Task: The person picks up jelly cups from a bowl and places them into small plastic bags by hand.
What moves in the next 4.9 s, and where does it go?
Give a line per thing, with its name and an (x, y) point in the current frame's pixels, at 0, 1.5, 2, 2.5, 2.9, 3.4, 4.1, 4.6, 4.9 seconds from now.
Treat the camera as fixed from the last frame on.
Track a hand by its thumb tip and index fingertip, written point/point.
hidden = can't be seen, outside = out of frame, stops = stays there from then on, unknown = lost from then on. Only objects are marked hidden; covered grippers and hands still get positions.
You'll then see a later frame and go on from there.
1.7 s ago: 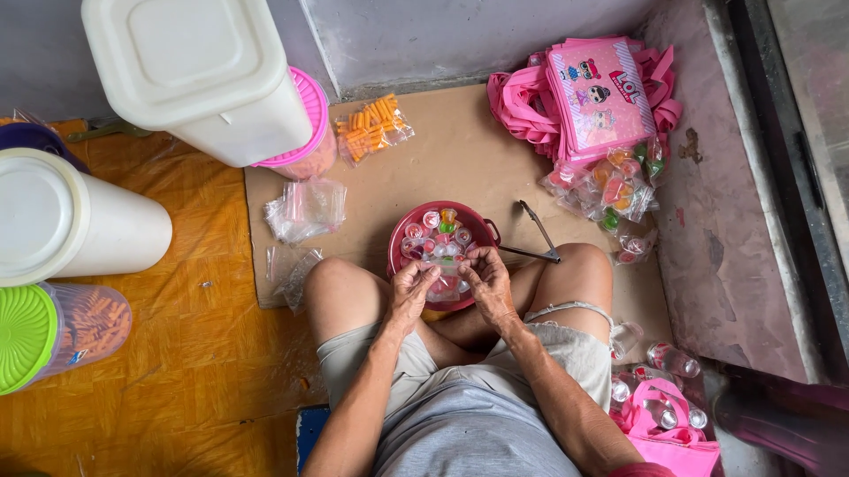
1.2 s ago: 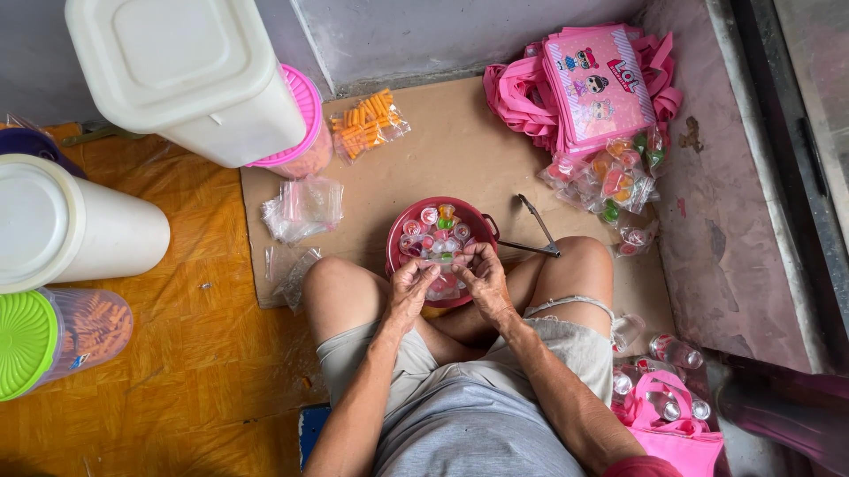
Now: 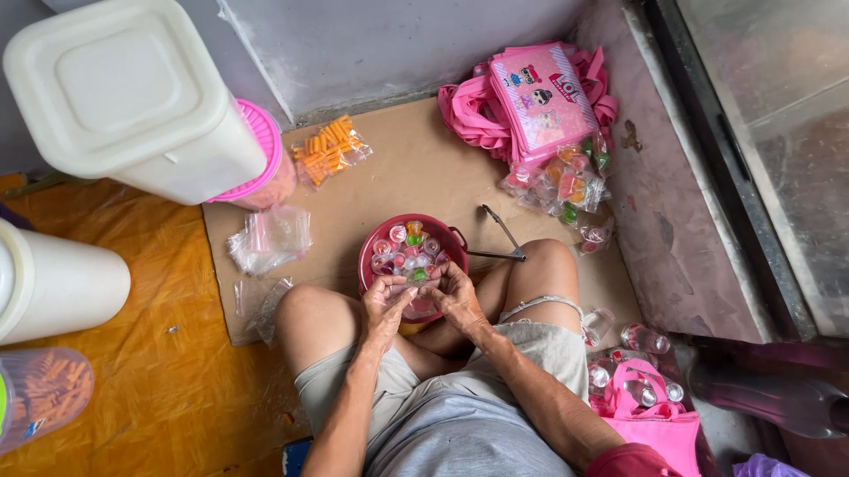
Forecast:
clear plastic bag of jelly cups: (421, 297) (457, 287) hidden hidden hidden hidden hidden hidden hidden
small clear plastic bag: hidden hidden hidden hidden hidden (282, 226) (408, 280) (408, 287) (393, 289)
left hand: (414, 288)/(404, 278) (407, 278)/(405, 269) (287, 250)/(283, 243) (286, 235)/(289, 237) (288, 232)/(289, 233) (293, 235)/(296, 233) (389, 273)/(388, 276) (426, 301)/(416, 298) (422, 294)/(407, 289)
right hand: (422, 289)/(430, 277) (447, 292)/(449, 285) (592, 273)/(587, 268) (593, 286)/(593, 284) (595, 289)/(594, 286) (585, 281)/(587, 282) (432, 293)/(432, 260) (424, 291)/(428, 287) (423, 291)/(427, 288)

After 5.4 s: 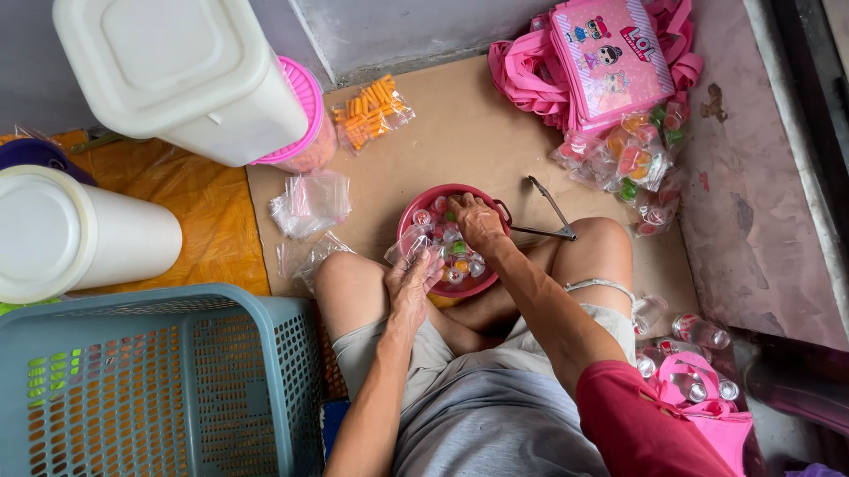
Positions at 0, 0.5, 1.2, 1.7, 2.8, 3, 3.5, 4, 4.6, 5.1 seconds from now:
small clear plastic bag: (413, 252) (408, 246) (422, 248) (422, 244) (423, 255) (424, 255) (427, 256) (430, 256) (420, 257) (418, 256)
orange jelly cup: hidden hidden (455, 255) (446, 250) (431, 247) (434, 247) (438, 249) (442, 250) (428, 247) (429, 246)
left hand: (428, 248)/(425, 252) (429, 245)/(424, 247) (441, 248)/(435, 248) (450, 253)/(440, 245) (431, 243)/(426, 229) (433, 245)/(427, 229) (440, 247)/(432, 233) (441, 249)/(434, 234) (427, 245)/(421, 237) (427, 242)/(419, 234)
right hand: (465, 218)/(451, 206) (475, 233)/(476, 226) (450, 265)/(459, 248) (449, 258)/(457, 249) (446, 256)/(441, 247) (446, 260)/(446, 254) (451, 258)/(450, 256) (454, 255)/(454, 253) (468, 273)/(462, 269) (472, 253)/(476, 242)

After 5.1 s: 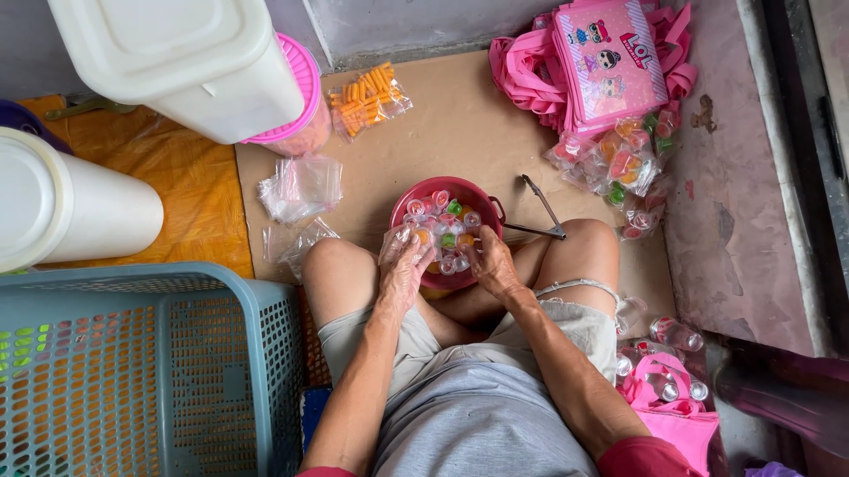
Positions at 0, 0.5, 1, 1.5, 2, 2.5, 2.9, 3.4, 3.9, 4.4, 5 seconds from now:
orange jelly cup: (421, 236) (422, 235) (426, 236) (422, 234) (412, 237) (410, 236) (404, 229) (392, 234) (398, 235) stops
orange jelly cup: (466, 240) (447, 244) (426, 248) (427, 254) (426, 255) (425, 249) (409, 242) stops
left hand: (418, 232)/(411, 223) (441, 242)/(428, 222) (446, 247)/(432, 224) (428, 233)/(418, 216) (429, 234)/(422, 224) (420, 238)/(410, 226) (429, 240)/(413, 219) (401, 229)/(400, 222) (426, 237)/(411, 231) (429, 237)/(412, 231) (434, 243)/(412, 233)
right hand: (462, 246)/(467, 235) (437, 257)/(443, 249) (432, 256)/(437, 247) (433, 258)/(435, 249) (430, 261)/(429, 253) (437, 256)/(437, 254) (436, 258)/(422, 258) (452, 241)/(450, 229) (454, 262)/(454, 254) (454, 247)/(453, 235) (448, 238)/(442, 233)

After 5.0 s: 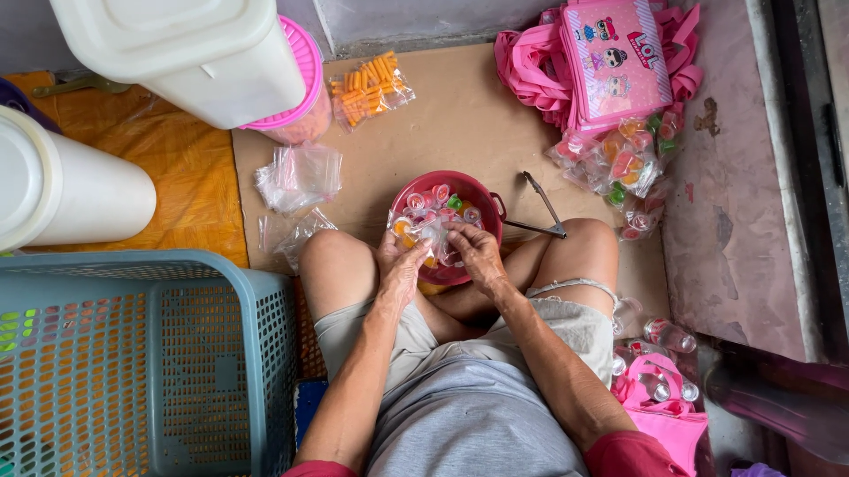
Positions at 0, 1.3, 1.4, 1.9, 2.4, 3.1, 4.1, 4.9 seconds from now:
small clear plastic bag: (421, 236) (419, 233) (419, 233) (418, 229) (418, 233) (417, 232) (431, 235) (445, 260)
orange jelly cup: (402, 228) (398, 228) (399, 228) (397, 226) (399, 226) (398, 227) (411, 234) (436, 275)
orange jelly cup: (409, 241) (406, 241) (408, 240) (405, 236) (408, 239) (405, 239) (413, 244) (455, 275)
whitish clear jelly cup: (436, 237) (427, 230) (426, 230) (422, 225) (418, 227) (414, 227) (428, 234) (451, 260)
left hand: (434, 239)/(412, 228) (433, 236)/(410, 225) (435, 237)/(412, 225) (428, 230)/(408, 218) (432, 235)/(413, 221) (430, 235)/(412, 218) (438, 240)/(422, 224) (440, 244)/(442, 246)
right hand: (449, 233)/(443, 229) (449, 238)/(462, 226) (441, 248)/(451, 234) (442, 245)/(444, 236) (439, 251)/(429, 237) (438, 242)/(439, 237) (451, 238)/(450, 239) (464, 245)/(475, 230)

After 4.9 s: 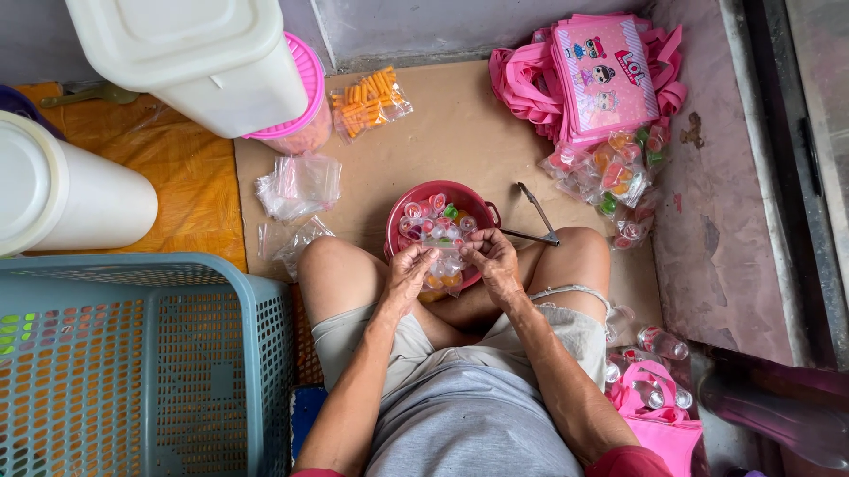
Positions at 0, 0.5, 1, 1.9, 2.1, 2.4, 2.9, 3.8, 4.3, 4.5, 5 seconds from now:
small clear plastic bag: (442, 266) (443, 264) (443, 265) (442, 275) (441, 275) (443, 276) (444, 278) (448, 278) (444, 286) stops
orange jelly cup: (451, 281) (449, 279) (447, 278) (447, 283) (445, 285) (445, 286) (447, 289) (449, 290) (441, 299) stops
left hand: (437, 251)/(438, 253) (437, 247)/(439, 253) (440, 248)/(440, 254) (445, 258)/(443, 255) (439, 256)/(438, 254) (441, 257)/(439, 255) (445, 259)/(442, 257) (449, 259)/(449, 259) (452, 259)/(450, 265) (454, 260)/(452, 263) (454, 266)/(453, 265)
right hand: (460, 251)/(471, 238) (458, 246)/(468, 237) (454, 250)/(464, 238) (448, 257)/(461, 245) (446, 259)/(459, 245) (467, 248)/(478, 238) (498, 231)/(508, 228) (562, 233)/(563, 231) (461, 270)/(460, 257) (467, 263)/(466, 256) (464, 269)/(469, 259)

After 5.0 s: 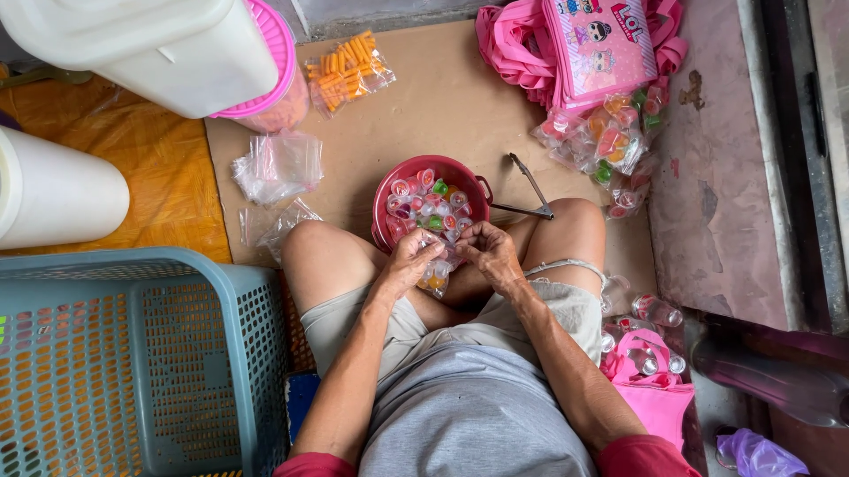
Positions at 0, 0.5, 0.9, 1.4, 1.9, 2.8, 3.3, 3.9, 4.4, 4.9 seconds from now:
right hand: (455, 248)/(460, 237) (458, 241)/(464, 236) (472, 231)/(478, 226) (497, 220)/(505, 217) (661, 304)/(665, 284) (451, 250)/(455, 240) (477, 235)/(475, 235) (469, 246)/(471, 236) (478, 240)/(481, 236) (485, 241)/(494, 229)

